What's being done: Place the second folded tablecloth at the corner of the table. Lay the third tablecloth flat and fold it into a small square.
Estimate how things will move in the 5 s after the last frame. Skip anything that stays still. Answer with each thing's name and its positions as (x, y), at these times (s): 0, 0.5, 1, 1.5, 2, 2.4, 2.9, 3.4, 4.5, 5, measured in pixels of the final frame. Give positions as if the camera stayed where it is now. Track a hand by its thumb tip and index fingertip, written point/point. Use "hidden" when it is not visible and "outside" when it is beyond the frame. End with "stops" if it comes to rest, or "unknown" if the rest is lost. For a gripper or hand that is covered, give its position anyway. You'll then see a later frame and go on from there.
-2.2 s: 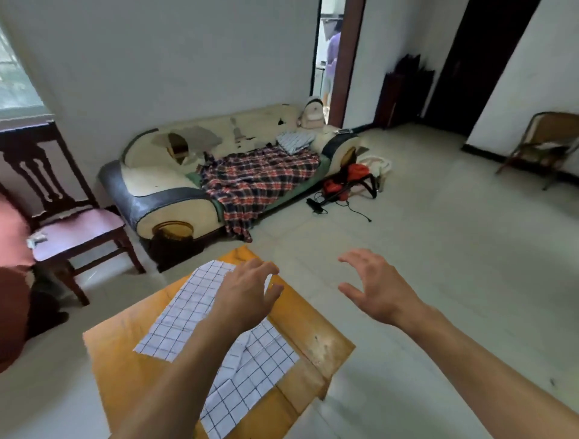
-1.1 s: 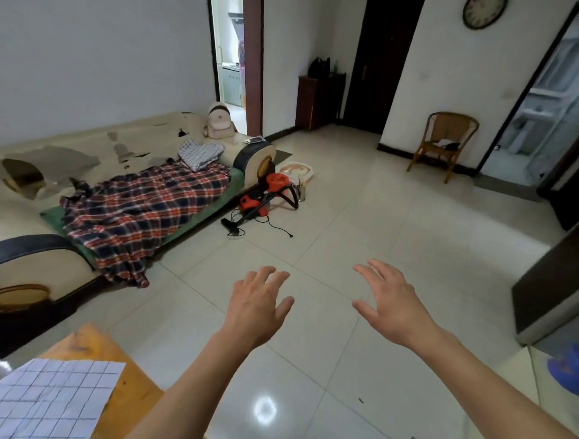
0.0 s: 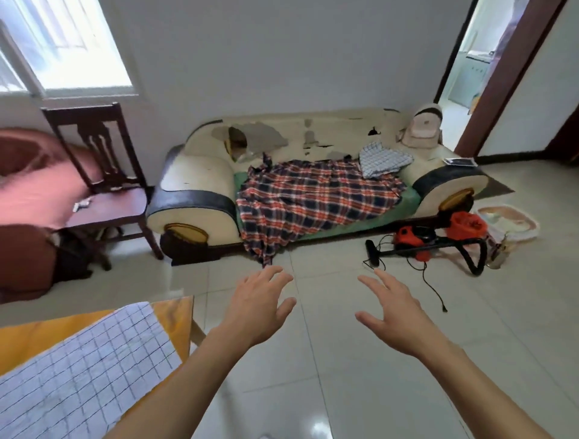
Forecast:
white grid-patterned tablecloth: (81, 380) (81, 380) (81, 380) (81, 380) (81, 380) (81, 380) (81, 380) (110, 366) (112, 362) (99, 377)
left hand: (296, 294)/(293, 271) (194, 239)/(188, 227) (140, 243)/(126, 244) (109, 295)/(93, 302) (107, 328)/(98, 339) (169, 336)/(163, 344) (190, 345)/(160, 357) (184, 355)/(183, 354) (134, 383)/(135, 381) (62, 431)/(60, 434)
right hand: (357, 310)/(361, 272) (244, 229)/(241, 204) (198, 218)/(183, 205) (145, 251)/(124, 248) (130, 272)/(109, 279) (173, 296)/(158, 305) (179, 325)/(144, 332) (191, 318)/(165, 325) (141, 301)/(143, 301) (84, 325)/(85, 324)

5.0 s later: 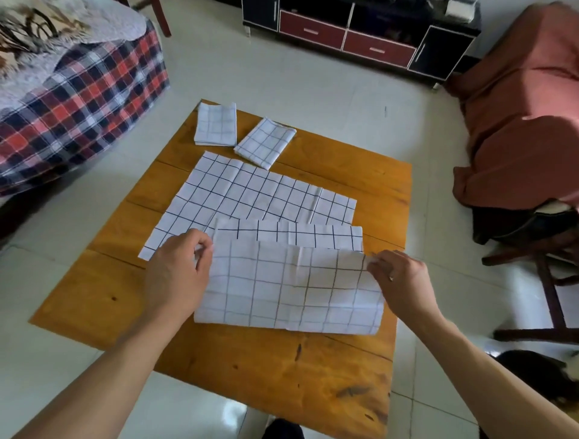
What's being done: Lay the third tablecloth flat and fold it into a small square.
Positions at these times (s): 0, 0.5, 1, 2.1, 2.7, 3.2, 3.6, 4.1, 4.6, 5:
white grid-patterned tablecloth: (289, 279) (290, 263) (288, 267) stops
left hand: (210, 250)/(209, 248) (225, 223)/(224, 218) (231, 231)/(223, 212) (263, 320)/(264, 286) (263, 319)/(266, 283) (261, 318)/(261, 286) (226, 320)/(232, 291) (218, 325)/(223, 294) (261, 296)/(261, 271) (292, 281)/(293, 258)
right hand: (373, 266)/(373, 269) (354, 227)/(350, 227) (349, 236)/(350, 219) (287, 313)/(296, 269) (347, 313)/(347, 281) (325, 298)/(323, 270) (291, 308)/(291, 279) (291, 306)/(294, 279) (314, 287)/(321, 264) (338, 270)/(342, 249)

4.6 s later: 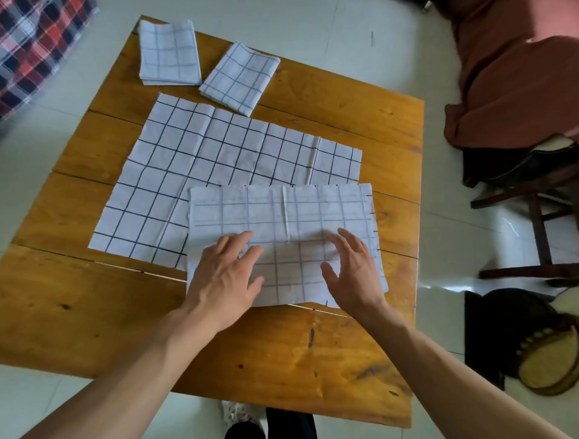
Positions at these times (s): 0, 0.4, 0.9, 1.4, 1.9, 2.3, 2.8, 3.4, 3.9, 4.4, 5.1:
left hand: (260, 281)/(257, 250) (296, 258)/(295, 230) (322, 230)/(319, 207) (318, 232)/(318, 212) (319, 231)/(318, 210) (319, 232)/(318, 210) (318, 231)/(318, 209) (309, 215)/(305, 194) (308, 210)/(303, 191) (306, 213)/(305, 196) (303, 250)/(300, 216)
right hand: (323, 263)/(329, 234) (349, 238)/(352, 213) (353, 213)/(355, 191) (351, 210)/(354, 190) (351, 211)/(356, 186) (353, 212)/(355, 188) (357, 211)/(357, 191) (358, 211)/(359, 191) (362, 205)/(363, 187) (365, 203)/(365, 186) (322, 246)/(327, 212)

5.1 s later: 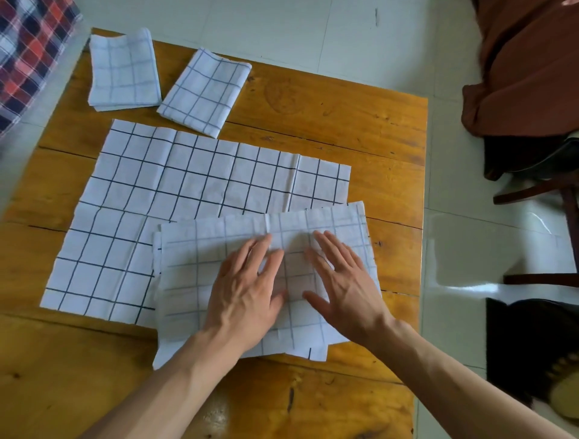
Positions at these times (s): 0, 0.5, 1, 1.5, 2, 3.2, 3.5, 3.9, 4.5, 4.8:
white grid-patterned tablecloth: (270, 282) (268, 289) (266, 294) (266, 298) (262, 299) (222, 313) (229, 325) (226, 320) (232, 312) (230, 298)
left hand: (281, 294)/(276, 253) (232, 344)/(227, 300) (206, 367)/(206, 325) (175, 397)/(192, 344) (183, 375)/(183, 366) (137, 398)/(137, 402) (158, 420)/(156, 420) (161, 425)/(156, 393) (166, 332)/(173, 323) (156, 294)/(163, 309)
right hand: (301, 290)/(309, 246) (271, 333)/(284, 271) (310, 344)/(320, 289) (380, 344)/(355, 289) (259, 362)/(276, 309) (278, 342)/(275, 345) (297, 354)/(289, 329) (289, 344)/(282, 326) (295, 331)/(286, 314) (310, 310)/(291, 305)

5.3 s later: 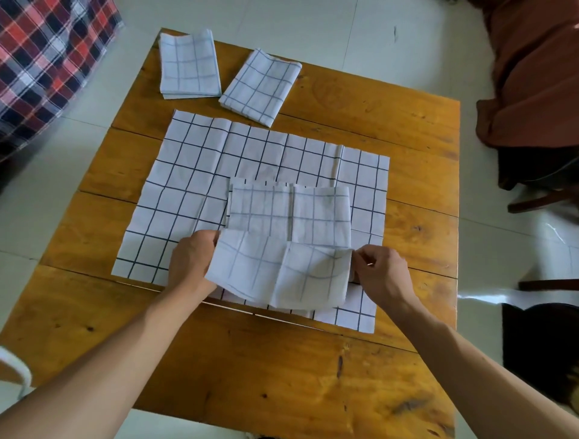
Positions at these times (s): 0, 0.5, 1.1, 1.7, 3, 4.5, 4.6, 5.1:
left hand: (221, 237)/(222, 257) (240, 227)/(222, 255) (230, 265)/(215, 233) (269, 272)/(269, 247) (291, 261)/(282, 216) (282, 290)/(305, 256) (286, 292)/(304, 266) (296, 279)/(298, 276)
right hand: (354, 252)/(353, 271) (348, 249)/(355, 270) (347, 276)/(354, 247) (309, 270)/(313, 233) (321, 289)/(329, 199) (338, 271)/(340, 223) (339, 266)/(339, 224) (343, 279)/(334, 243)

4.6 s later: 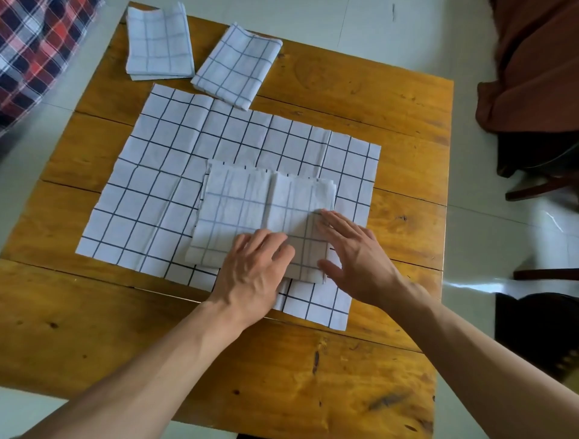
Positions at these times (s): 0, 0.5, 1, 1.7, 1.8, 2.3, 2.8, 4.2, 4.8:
white grid-patterned tablecloth: (263, 223) (267, 229) (247, 271) (246, 309) (247, 314) (247, 321) (243, 321) (242, 286) (240, 281)
left hand: (261, 285)/(280, 258) (268, 273)/(270, 269) (215, 309)/(222, 291) (212, 316)/(205, 307) (206, 318)/(204, 313) (197, 350)/(200, 338) (190, 360)/(190, 337) (190, 310)/(168, 284) (191, 299)/(180, 303)
right hand: (316, 258)/(317, 213) (320, 272)/(311, 234) (299, 310)/(299, 292) (296, 310)/(281, 299) (295, 318)/(282, 305) (294, 334)/(284, 312) (295, 332)/(288, 317) (293, 299)/(301, 275) (294, 287)/(300, 269)

